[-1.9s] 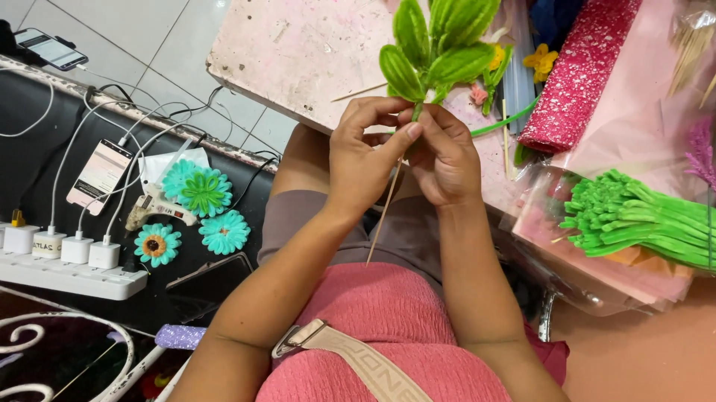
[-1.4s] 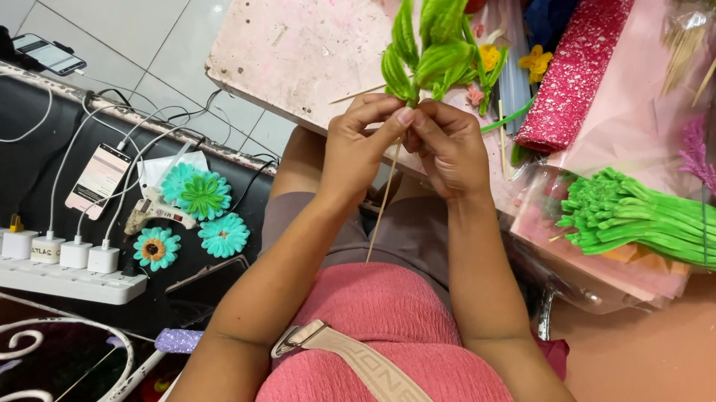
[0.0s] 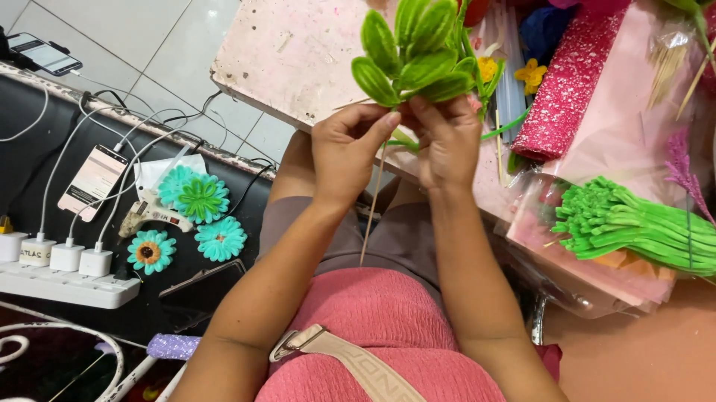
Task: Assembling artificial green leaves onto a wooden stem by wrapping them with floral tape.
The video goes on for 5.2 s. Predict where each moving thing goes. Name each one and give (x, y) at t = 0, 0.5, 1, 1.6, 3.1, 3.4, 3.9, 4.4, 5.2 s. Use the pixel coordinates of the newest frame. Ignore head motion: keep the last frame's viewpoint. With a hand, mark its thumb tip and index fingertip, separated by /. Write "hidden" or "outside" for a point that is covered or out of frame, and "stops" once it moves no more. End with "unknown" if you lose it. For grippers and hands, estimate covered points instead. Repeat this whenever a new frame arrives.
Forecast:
green leaf sprig on wooden stem: (403, 84) (410, 83) (396, 88) (401, 92) (431, 123) (431, 132) (417, 119) (412, 110) (420, 118)
left hand: (398, 113)/(392, 111) (395, 109)/(391, 106) (392, 117)/(383, 114) (387, 121)/(387, 117) (395, 162)/(403, 162) (406, 170)/(408, 174) (396, 152)/(401, 162) (393, 144)/(399, 146) (402, 170)/(404, 159)
right hand: (413, 97)/(425, 93) (409, 108)/(413, 102) (387, 121)/(395, 113) (396, 117)/(405, 123) (410, 149)/(416, 142) (405, 165)/(412, 153) (417, 167)/(410, 152) (413, 142)/(417, 146) (417, 156)/(420, 166)

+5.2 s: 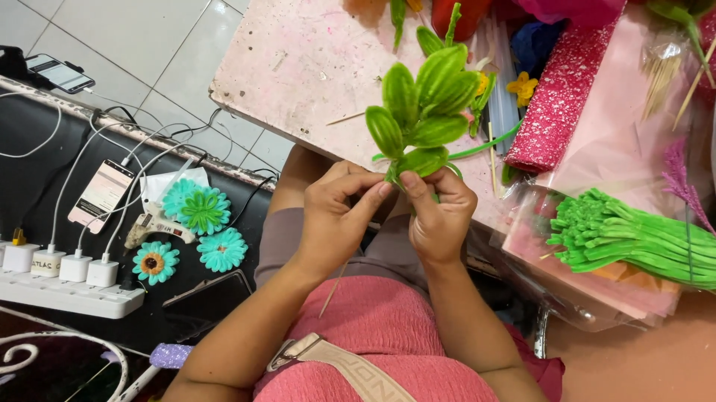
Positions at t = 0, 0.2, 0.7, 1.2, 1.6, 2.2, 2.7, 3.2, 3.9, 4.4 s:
green leaf sprig on wooden stem: (407, 134) (416, 133) (415, 131) (409, 133) (429, 143) (444, 143) (441, 122) (440, 117) (454, 117) (462, 138)
left hand: (389, 185)/(391, 175) (392, 185)/(394, 175) (387, 178)/(390, 175) (382, 184)/(389, 197) (399, 198)/(401, 210) (407, 189)/(412, 204) (394, 182)/(400, 196) (397, 175)/(403, 182) (409, 178)/(408, 176) (407, 196)/(408, 213)
right hand: (406, 170)/(410, 180) (408, 171)/(411, 181) (399, 183)/(407, 187) (401, 188)/(408, 174) (405, 193)/(413, 186) (405, 193)/(412, 183) (408, 175)/(403, 173) (411, 166)/(421, 170) (418, 166)/(424, 161) (416, 189)/(409, 179)

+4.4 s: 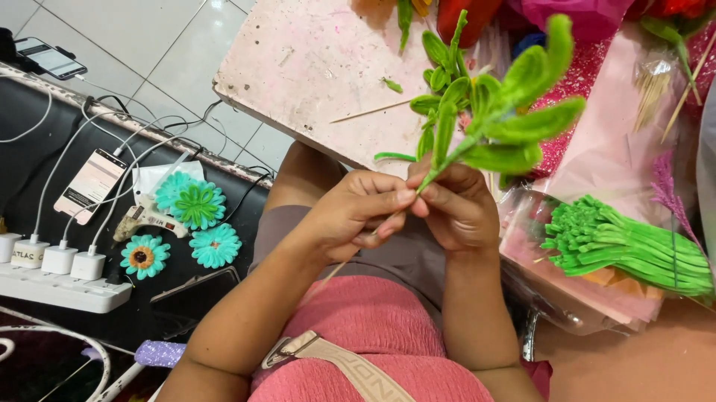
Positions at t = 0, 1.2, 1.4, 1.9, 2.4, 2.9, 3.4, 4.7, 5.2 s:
green leaf sprig on wooden stem: (470, 140) (466, 121) (468, 129) (468, 108) (482, 113) (469, 110) (479, 117) (489, 103) (457, 103)
left hand: (414, 194)/(415, 211) (413, 179)/(415, 183) (421, 183)/(424, 195) (420, 174)/(416, 171) (424, 180)/(415, 175) (415, 168)/(422, 183) (416, 176)/(416, 185) (432, 168)/(430, 170) (443, 161)/(432, 131)
right hand: (422, 188)/(415, 178) (429, 169)/(425, 170) (431, 176)/(420, 170) (423, 164)/(415, 164) (430, 166)/(437, 169) (425, 167)/(424, 165) (429, 169)/(422, 166) (474, 144)/(444, 139) (425, 161)/(422, 164)

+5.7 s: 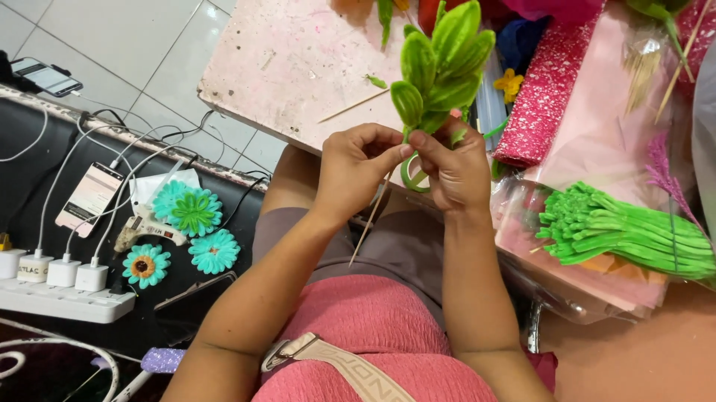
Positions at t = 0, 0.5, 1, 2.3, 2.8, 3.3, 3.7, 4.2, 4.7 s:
green leaf sprig on wooden stem: (424, 100) (412, 99) (407, 107) (408, 121) (411, 131) (395, 127) (393, 126) (397, 119) (394, 119)
left hand: (408, 149)/(403, 141) (399, 143)/(393, 134) (389, 145)/(384, 138) (386, 170)/(384, 163) (391, 179)/(386, 172) (394, 116)/(381, 122) (389, 106)/(381, 110) (400, 89)/(382, 96) (396, 77)/(380, 84)
right hand: (411, 134)/(423, 140) (408, 124)/(417, 123) (421, 120)/(422, 133) (434, 101)/(435, 110) (440, 96)/(439, 101) (395, 116)/(404, 103) (398, 113)/(407, 105) (402, 117)/(410, 111) (401, 112)/(403, 97)

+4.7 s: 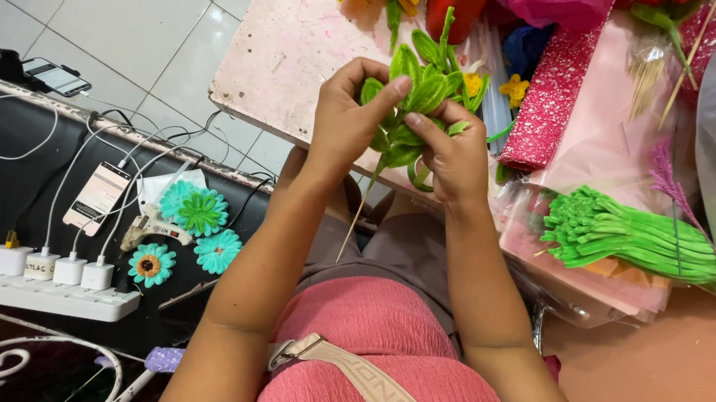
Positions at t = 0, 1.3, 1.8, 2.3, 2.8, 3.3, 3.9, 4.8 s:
green leaf sprig on wooden stem: (403, 123) (410, 117) (352, 84) (322, 74) (361, 76) (430, 79) (374, 81) (395, 80)
single green pipe-cleaner leaf: hidden hidden (414, 133) (414, 133) (418, 127) (419, 122) (406, 136) (387, 135)
left hand: (406, 83)/(390, 89) (378, 186)/(386, 175) (349, 145)/(351, 135) (319, 136)/(322, 123) (371, 151)/(359, 139) (397, 137)/(397, 133) (387, 156)/(388, 160) (362, 148)/(369, 130)
right hand: (409, 116)/(411, 101) (433, 109)/(438, 104) (454, 111)/(471, 89) (461, 108)/(461, 83) (418, 126)/(430, 106) (432, 133)/(425, 129) (406, 120)/(411, 109) (390, 162)/(391, 155)

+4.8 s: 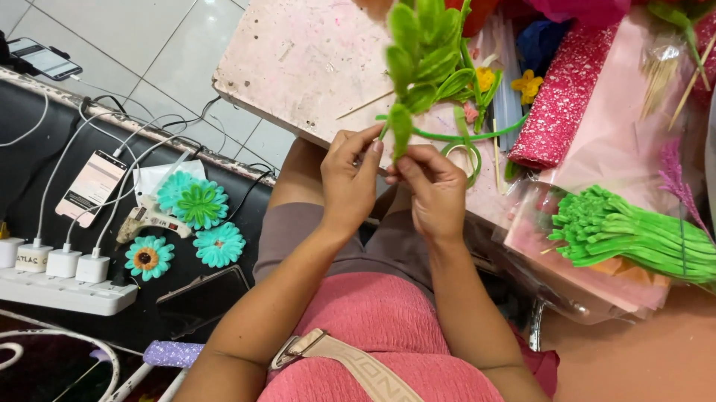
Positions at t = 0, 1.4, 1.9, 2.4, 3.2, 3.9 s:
green leaf sprig on wooden stem: (412, 73) (370, 90) (321, 83) (319, 83) (466, 127) (461, 135)
single green pipe-cleaner leaf: (401, 130) (349, 122) (303, 111) (300, 110) (440, 151) (436, 159)
left hand: (375, 143)/(382, 124) (360, 150)/(366, 151) (316, 138)/(318, 136) (315, 136)/(317, 139) (438, 176)/(440, 178) (434, 181)/(435, 182)
right hand: (402, 158)/(403, 150) (441, 123)/(442, 123) (480, 114)/(482, 103) (458, 120)/(464, 120) (487, 232)/(492, 236) (492, 198)/(479, 187)

